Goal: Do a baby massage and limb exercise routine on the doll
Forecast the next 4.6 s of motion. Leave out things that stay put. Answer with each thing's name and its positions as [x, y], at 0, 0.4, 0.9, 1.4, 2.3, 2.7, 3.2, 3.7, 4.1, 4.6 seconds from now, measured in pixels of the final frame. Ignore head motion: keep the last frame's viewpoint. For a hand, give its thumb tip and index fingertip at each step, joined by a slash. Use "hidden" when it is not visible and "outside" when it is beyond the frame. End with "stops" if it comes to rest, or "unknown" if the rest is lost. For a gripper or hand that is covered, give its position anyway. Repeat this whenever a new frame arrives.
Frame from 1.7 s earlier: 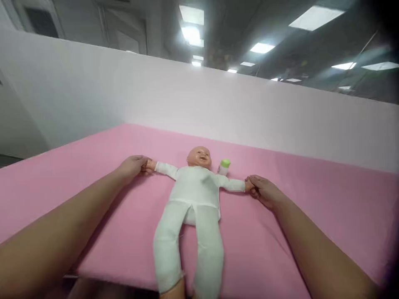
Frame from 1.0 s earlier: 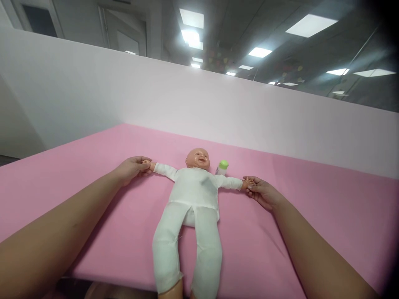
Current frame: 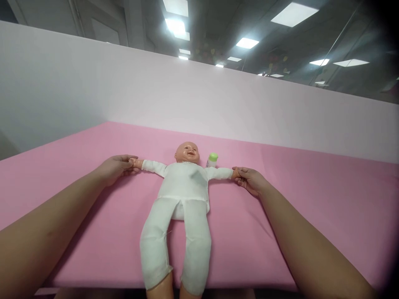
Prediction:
right hand: [236, 172]/[233, 169] [235, 174]/[235, 173] [235, 167]/[234, 174] [234, 174]/[234, 171] [234, 169]/[233, 174] [235, 173]/[232, 170] [234, 179]/[236, 175] [234, 167]/[235, 174] [232, 166]/[230, 166] [222, 167]/[224, 161]

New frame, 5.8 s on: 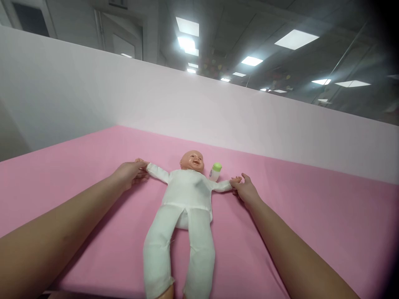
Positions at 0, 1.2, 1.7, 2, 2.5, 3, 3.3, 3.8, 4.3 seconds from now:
left hand: [150, 164]/[148, 166] [172, 182]/[175, 177] [174, 184]/[178, 182] [148, 162]/[144, 162] [147, 174]/[143, 168] [150, 170]/[147, 158] [168, 171]/[165, 157] [181, 189]/[186, 184] [145, 160]/[143, 160]
right hand: [231, 181]/[241, 171] [216, 189]/[215, 173] [211, 191]/[208, 184] [235, 178]/[242, 174] [240, 188]/[239, 180] [235, 184]/[239, 171] [222, 180]/[224, 170] [208, 198]/[199, 189] [238, 179]/[241, 178]

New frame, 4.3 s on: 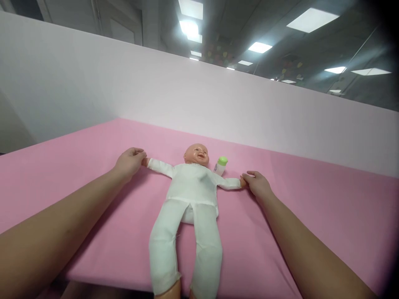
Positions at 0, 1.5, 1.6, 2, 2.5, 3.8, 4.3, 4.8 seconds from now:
left hand: [148, 154]/[145, 153] [182, 187]/[191, 184] [181, 187]/[191, 185] [174, 166]/[172, 162] [148, 158]/[145, 153] [155, 155]/[145, 148] [185, 184]/[191, 179] [183, 183]/[190, 178]
right hand: [243, 173]/[246, 172] [212, 197]/[200, 190] [212, 198]/[199, 192] [222, 180]/[222, 168] unknown

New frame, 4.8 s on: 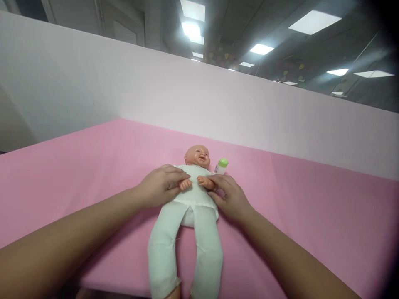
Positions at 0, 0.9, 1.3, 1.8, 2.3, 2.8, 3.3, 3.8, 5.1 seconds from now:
left hand: [183, 185]/[190, 180] [150, 160]/[144, 162] [153, 159]/[147, 159] [164, 163]/[161, 161] [179, 188]/[192, 183] [179, 181]/[184, 176] [152, 157]/[147, 161] [147, 163]/[141, 158] [177, 192]/[183, 189]
right hand: [213, 191]/[206, 180] [238, 177]/[244, 176] [238, 174]/[243, 170] [234, 174]/[236, 167] [216, 197]/[202, 190] [218, 190]/[212, 180] [240, 176]/[243, 172] [241, 179]/[243, 179] [214, 195]/[202, 187]

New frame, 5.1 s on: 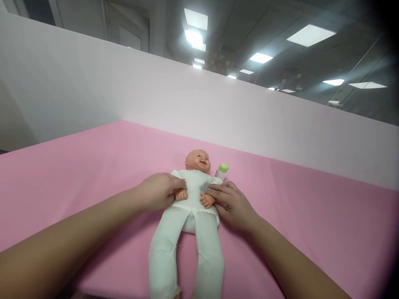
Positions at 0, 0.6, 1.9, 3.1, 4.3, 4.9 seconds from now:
left hand: [179, 197]/[185, 194] [158, 163]/[152, 164] [164, 161]/[161, 161] [169, 164]/[167, 162] [152, 166]/[150, 160] [167, 164]/[163, 163]
right hand: [216, 200]/[204, 192] [238, 179]/[244, 170] [242, 175]/[244, 172] [237, 178]/[237, 172] [236, 183]/[240, 178] [235, 179]/[236, 177]

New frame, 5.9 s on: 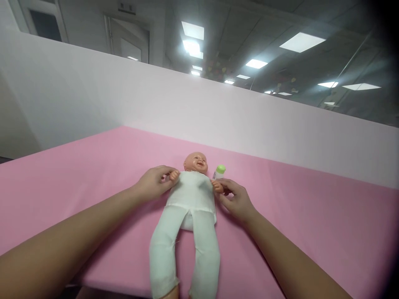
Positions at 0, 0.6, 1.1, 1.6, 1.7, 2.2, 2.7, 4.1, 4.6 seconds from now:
left hand: [177, 178]/[179, 176] [153, 167]/[148, 167] [153, 170]/[147, 166] [153, 170]/[149, 164] [154, 170]/[149, 164] [155, 171]/[152, 164] stops
right hand: [218, 192]/[214, 183] [234, 182]/[241, 175] [233, 184]/[235, 183] [234, 183]/[235, 184] [234, 184]/[235, 183] [233, 184]/[234, 182] [232, 184]/[233, 180] [232, 185]/[232, 182] [232, 185]/[232, 183]

